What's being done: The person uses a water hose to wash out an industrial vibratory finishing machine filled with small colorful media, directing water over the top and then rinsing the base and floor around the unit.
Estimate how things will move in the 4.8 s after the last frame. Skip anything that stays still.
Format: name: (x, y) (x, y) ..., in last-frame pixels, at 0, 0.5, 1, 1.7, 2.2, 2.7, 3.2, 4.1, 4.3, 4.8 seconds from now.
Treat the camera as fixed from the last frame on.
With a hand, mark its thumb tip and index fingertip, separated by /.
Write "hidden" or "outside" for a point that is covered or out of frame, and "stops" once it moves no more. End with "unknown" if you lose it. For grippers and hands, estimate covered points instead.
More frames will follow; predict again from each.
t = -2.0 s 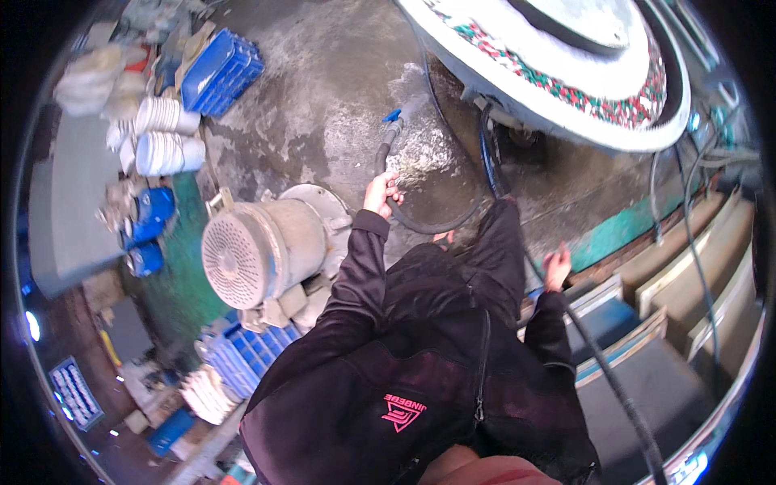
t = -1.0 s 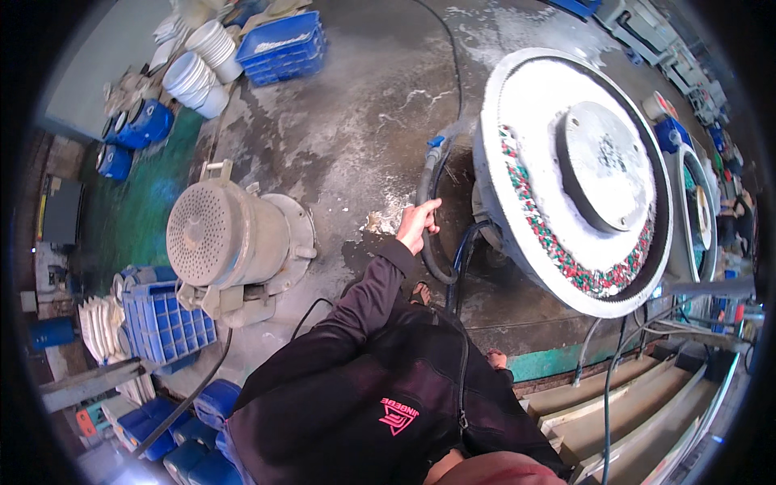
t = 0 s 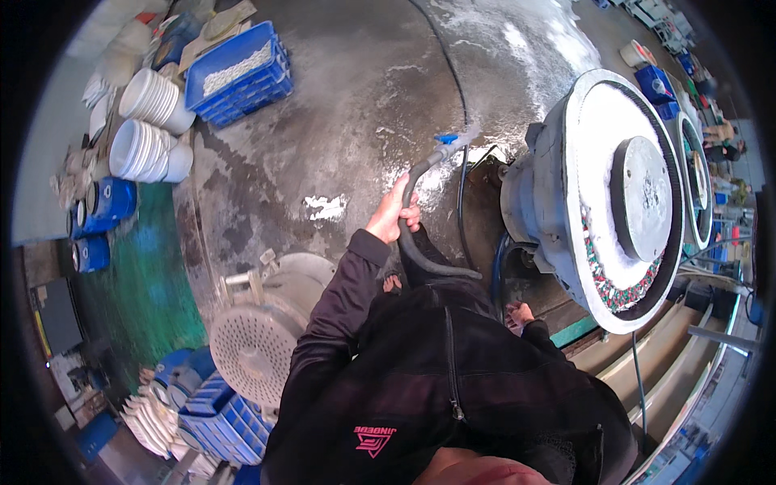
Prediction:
black water hose with blue valve: (415, 176) (422, 80) (440, 41) outside (455, 1) (531, 36) (557, 79) (576, 77) (567, 69) (566, 96)
left hand: (405, 173)/(410, 201) (412, 78)/(420, 101) (437, 36)/(430, 51) outside/(426, 6) outside (502, 10)/(479, 24) (535, 77)/(530, 64) (555, 69)/(547, 62) (547, 60)/(540, 54) (559, 56)/(539, 63)
right hand: (509, 308)/(505, 305) (496, 200)/(493, 197) (459, 228)/(460, 225) (507, 85)/(523, 102) (506, 6)/(506, 10) (581, 50)/(576, 60) (601, 92)/(597, 110) (610, 88)/(603, 95) (606, 79)/(600, 92) (609, 135)/(599, 145)

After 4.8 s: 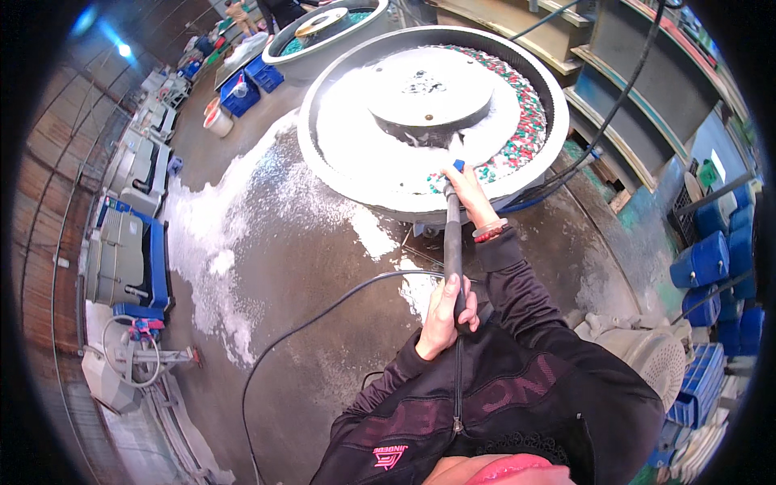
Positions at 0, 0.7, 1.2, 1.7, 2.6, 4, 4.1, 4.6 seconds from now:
black water hose with blue valve: (452, 238) (423, 252) (440, 244) (437, 241) (464, 241) (441, 242) (437, 242) (428, 238)
left hand: (456, 276)/(467, 292) (468, 286)/(454, 295) (478, 280)/(469, 290) (456, 278)/(465, 289) (485, 281)/(484, 289) (476, 277)/(470, 287) (473, 276)/(467, 286) (462, 278)/(457, 287)
right hand: (446, 167)/(448, 171) (396, 186)/(408, 186) (415, 181)/(419, 184) (401, 175)/(405, 176) (458, 167)/(461, 174) (405, 179)/(411, 187) (398, 179)/(402, 186) (394, 178)/(398, 184)

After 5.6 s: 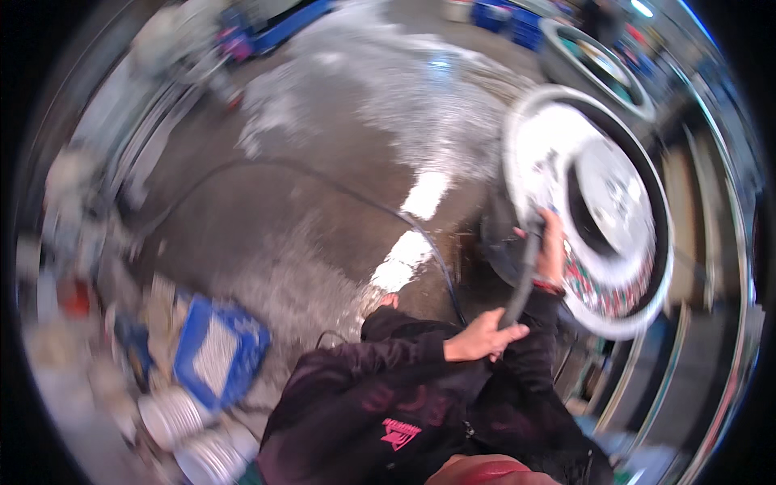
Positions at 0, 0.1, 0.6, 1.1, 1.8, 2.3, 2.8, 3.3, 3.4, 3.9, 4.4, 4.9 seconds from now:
black water hose with blue valve: (526, 274) (521, 281) (521, 277) (528, 279) (511, 273) (546, 318) (538, 297) (548, 312) (553, 320) (546, 314) (523, 277) (530, 293)
left hand: (525, 328)/(514, 332) (522, 331)/(512, 333) (522, 321)/(509, 327) (521, 321)/(506, 325) (499, 314)/(487, 314) (522, 359)/(511, 357) (533, 327)/(517, 346) (532, 358)/(523, 353) (533, 363)/(522, 358) (535, 340)/(516, 352) (521, 324)/(507, 331) (525, 331)/(512, 335)
right hand: (542, 218)/(541, 215) (542, 214)/(542, 213) (550, 226)/(551, 230) (555, 225)/(553, 229) (553, 232)/(553, 240) (591, 282)/(587, 286) (569, 248)/(562, 250) (587, 275)/(579, 276) (594, 284)/(590, 287) (589, 278)/(584, 281) (552, 218)/(552, 222) (566, 248)/(563, 256)

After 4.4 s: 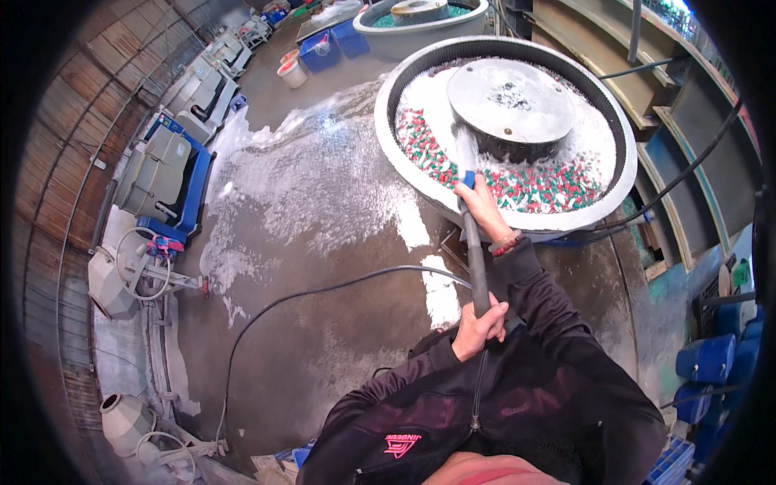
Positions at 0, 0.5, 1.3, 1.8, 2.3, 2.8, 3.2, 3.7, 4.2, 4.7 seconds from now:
black water hose with blue valve: (475, 258) (495, 262) (500, 257) (488, 264) (529, 261) (482, 261) (495, 263) (496, 259) (461, 257) (440, 267)
left hand: (500, 300)/(494, 314) (511, 300)/(503, 312) (522, 297)/(513, 310) (507, 300)/(499, 314) (538, 303)/(528, 313) (511, 302)/(503, 315) (512, 303)/(504, 317) (517, 297)/(510, 308) (487, 302)/(481, 314) (458, 309)/(452, 319)
right hand: (458, 188)/(466, 186) (495, 194)/(504, 199) (496, 189)/(501, 193) (488, 198)/(492, 200) (539, 196)/(541, 201) (466, 195)/(474, 191) (490, 197)/(499, 197) (482, 192)/(489, 188) (442, 188)/(449, 183) (426, 193)/(434, 189)

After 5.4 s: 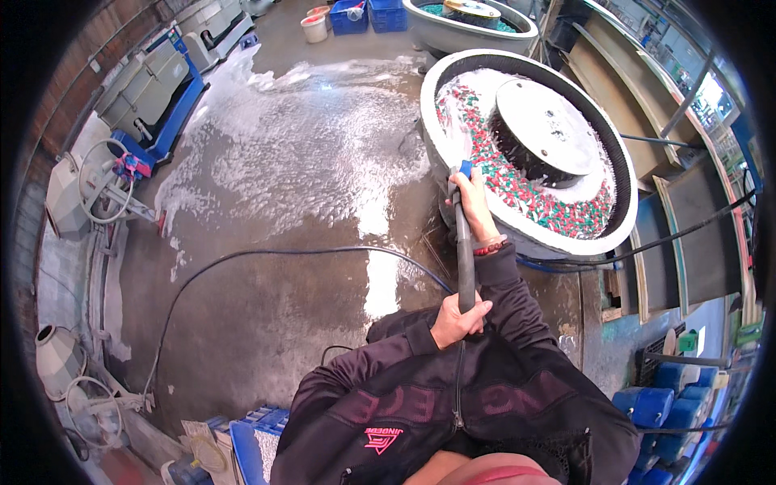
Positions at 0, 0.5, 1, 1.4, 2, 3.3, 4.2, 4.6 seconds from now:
black water hose with blue valve: (464, 252) (506, 260) (529, 269) (554, 278) (551, 276) (542, 270) (524, 259) (492, 226)
left hand: (487, 303)/(480, 312) (528, 310)/(522, 317) (549, 310)/(542, 318) (559, 320)/(551, 326) (556, 321)/(546, 326) (555, 309)/(545, 319) (549, 295)/(541, 308) (514, 269)/(502, 281)
right hand: (455, 176)/(460, 173) (495, 185)/(499, 183) (532, 210)/(529, 217) (569, 225)/(567, 231) (567, 225)/(567, 229) (552, 215)/(551, 217) (512, 197)/(510, 201) (484, 163)/(486, 166)

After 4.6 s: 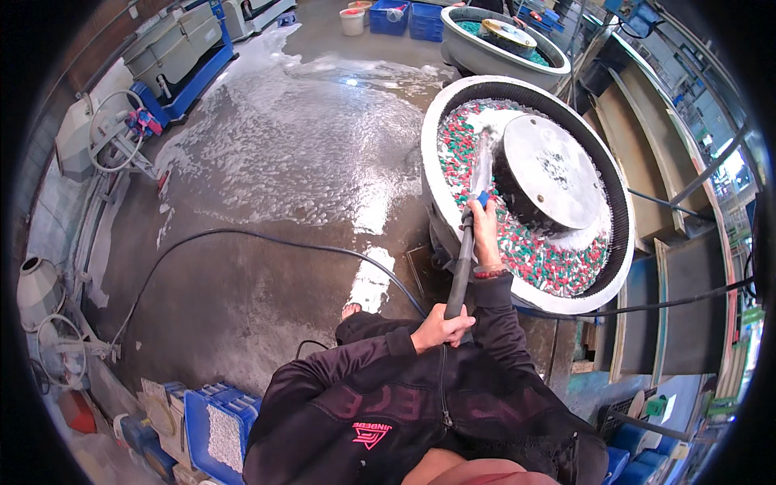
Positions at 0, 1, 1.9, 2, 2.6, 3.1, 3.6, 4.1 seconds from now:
black water hose with blue valve: (462, 269) (397, 226) (405, 243) (419, 259) (537, 331) (612, 328) (639, 316) (658, 301)
left hand: (472, 318)/(456, 327) (386, 265)/(370, 272) (393, 279)/(376, 283) (407, 296)/(389, 299) (524, 373)/(508, 376) (608, 354)/(597, 358) (640, 332)/(632, 337) (661, 318)/(654, 323)
right hand: (472, 202)/(474, 205) (426, 169)/(436, 176) (437, 196)/(449, 208) (453, 212)/(461, 224) (564, 310)/(562, 302) outside (555, 441)/(560, 438) (530, 443)/(528, 442)

